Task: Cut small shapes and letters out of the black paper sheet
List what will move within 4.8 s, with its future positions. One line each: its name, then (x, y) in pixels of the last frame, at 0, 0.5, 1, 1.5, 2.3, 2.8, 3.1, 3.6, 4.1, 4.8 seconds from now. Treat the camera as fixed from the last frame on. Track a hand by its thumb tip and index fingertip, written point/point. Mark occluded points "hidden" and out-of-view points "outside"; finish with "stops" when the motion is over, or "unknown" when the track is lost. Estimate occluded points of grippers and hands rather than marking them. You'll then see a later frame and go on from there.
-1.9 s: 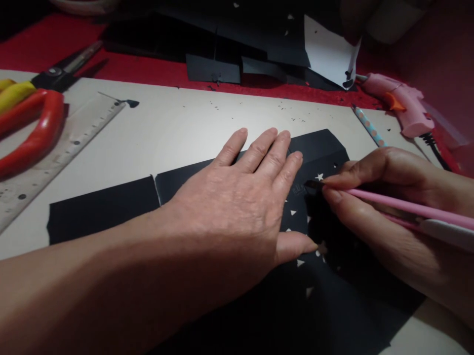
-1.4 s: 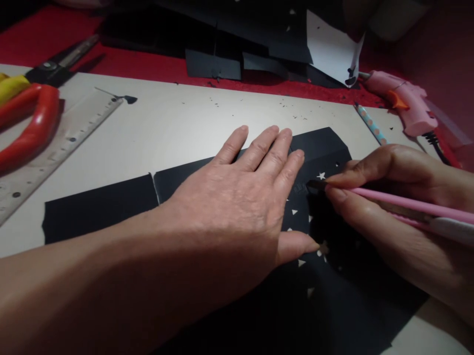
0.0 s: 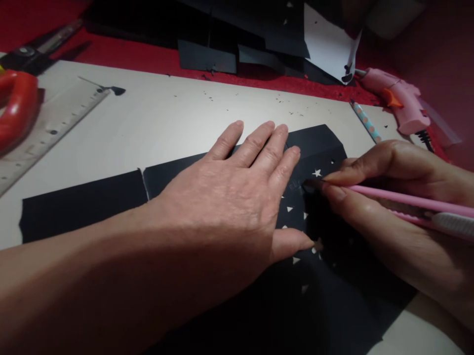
pink craft knife: (400, 202) (399, 200) (399, 201) (400, 205) (417, 210) (424, 227) (411, 231) (402, 235) (399, 234) (395, 232)
black paper sheet with cut-out shapes: (265, 283) (266, 282) (266, 282) (266, 282) (223, 273) (207, 273) (206, 266) stops
left hand: (312, 238)/(296, 151) (309, 234)/(295, 153) (311, 236)/(297, 149) (310, 235)/(295, 150) (288, 256)/(304, 166) (280, 253)/(288, 156) (277, 256)/(295, 157) (282, 257)/(297, 157) (282, 255)/(299, 158) (285, 260)/(301, 161)
right hand: (334, 190)/(333, 191) (331, 185)/(332, 189) (328, 187)/(327, 188) (336, 186)/(344, 181) (324, 204)/(337, 205) (328, 211)/(335, 216) (326, 210)/(330, 217) (322, 217)/(329, 220) (324, 217)/(326, 222) (322, 217)/(324, 214)

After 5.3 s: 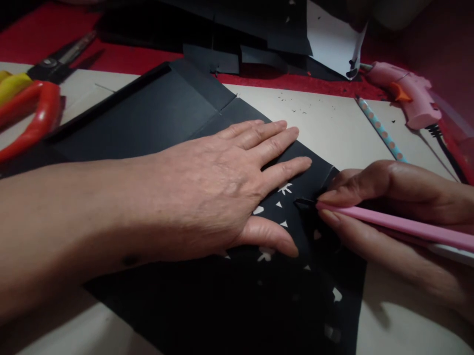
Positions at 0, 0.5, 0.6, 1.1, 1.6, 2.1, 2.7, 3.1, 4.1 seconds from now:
pink craft knife: (396, 226) (397, 224) (397, 225) (400, 224) (402, 226) (402, 227) (406, 227) (420, 211) outside
black paper sheet with cut-out shapes: (215, 266) (214, 266) (214, 266) (213, 266) (214, 266) (215, 265) (212, 266) (213, 266) (237, 272)
right hand: (329, 209)/(326, 211) (330, 212)/(324, 211) (336, 214)/(327, 210) (340, 216)/(326, 210) (342, 222)/(334, 216) (346, 228)/(335, 219) (345, 223)/(334, 219) (349, 207)/(354, 214) (355, 169)/(368, 167)

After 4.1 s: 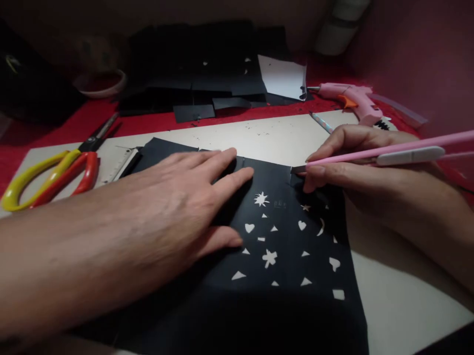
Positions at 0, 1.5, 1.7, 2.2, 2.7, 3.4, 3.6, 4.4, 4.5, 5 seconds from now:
pink craft knife: (385, 155) (353, 191) (352, 192) (350, 194) (350, 195) (349, 195) (350, 195) (352, 174) (353, 173) (352, 183)
black paper sheet with cut-out shapes: (222, 263) (263, 232) stops
left hand: (264, 228)/(253, 170) (286, 230)/(278, 175) (284, 236)/(278, 176) (284, 234)/(278, 175) (284, 234)/(279, 174) (281, 234)/(278, 175) (282, 234)/(278, 174) (283, 237)/(278, 175) stops
right hand: (300, 172)/(312, 169) (305, 187)/(306, 188) (307, 189)/(308, 187) (305, 188)/(307, 189) (310, 189)/(310, 193) (310, 189)/(310, 192) (310, 190)/(312, 194) (303, 183)/(310, 175) (302, 182)/(313, 180) (304, 194)/(314, 191)

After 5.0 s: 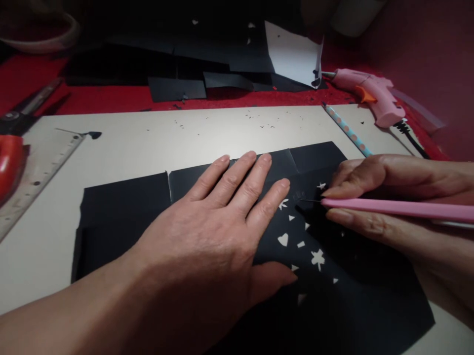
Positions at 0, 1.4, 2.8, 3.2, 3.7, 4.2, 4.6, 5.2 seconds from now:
pink craft knife: (395, 208) (391, 201) (388, 199) (385, 200) (389, 187) (388, 188) (387, 190) (385, 190)
right hand: (323, 215)/(332, 208) (320, 208)/(328, 203) (313, 197)/(323, 199) (314, 199)/(322, 200) (313, 198)/(318, 197) (314, 206)/(320, 201) (316, 203)/(324, 200) (314, 201)/(318, 195)

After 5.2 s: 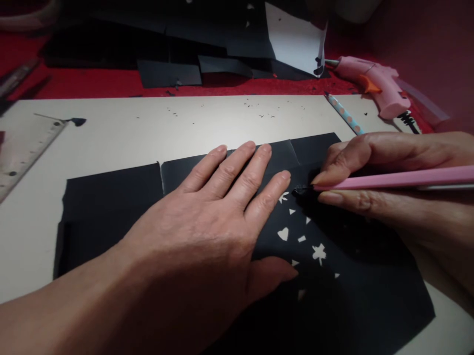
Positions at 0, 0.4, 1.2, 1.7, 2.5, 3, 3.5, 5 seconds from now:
pink craft knife: (393, 180) (391, 181) (389, 182) (391, 182) (410, 206) (397, 212) (392, 209) (390, 215)
left hand: (288, 256)/(285, 172) (285, 256)/(284, 172) (276, 247)/(285, 172) (286, 256)/(287, 174) (290, 245)/(282, 172) (282, 253)/(285, 171) (284, 253)/(283, 171) (286, 254)/(283, 173)
right hand: (315, 194)/(320, 188) (315, 197)/(320, 189) (317, 196)/(322, 191) (317, 194)/(324, 191) (318, 195)/(329, 188) (313, 199)/(319, 196) (311, 199)/(315, 198) (315, 200)/(319, 204)

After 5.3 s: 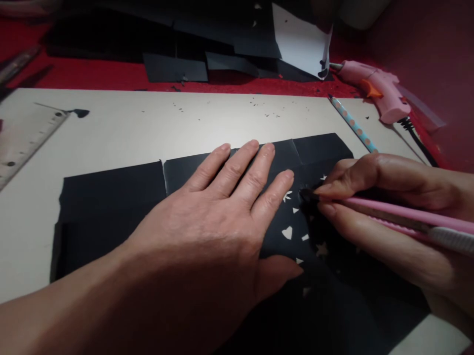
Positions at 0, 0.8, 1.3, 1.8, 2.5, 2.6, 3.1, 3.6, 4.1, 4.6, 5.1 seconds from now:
pink craft knife: (396, 216) (396, 213) (401, 205) (400, 211) (396, 212) (396, 213) (404, 209) (402, 212) (405, 205) (410, 182) (424, 188)
right hand: (320, 201)/(327, 205) (327, 202)/(331, 207) (331, 204)/(337, 191) (323, 203)/(329, 205) (323, 209)/(328, 197) (322, 210)/(328, 197) (325, 199)/(334, 199) (320, 205)/(332, 209) (328, 201)/(332, 189) (331, 191)/(341, 175) (333, 186)/(348, 193)

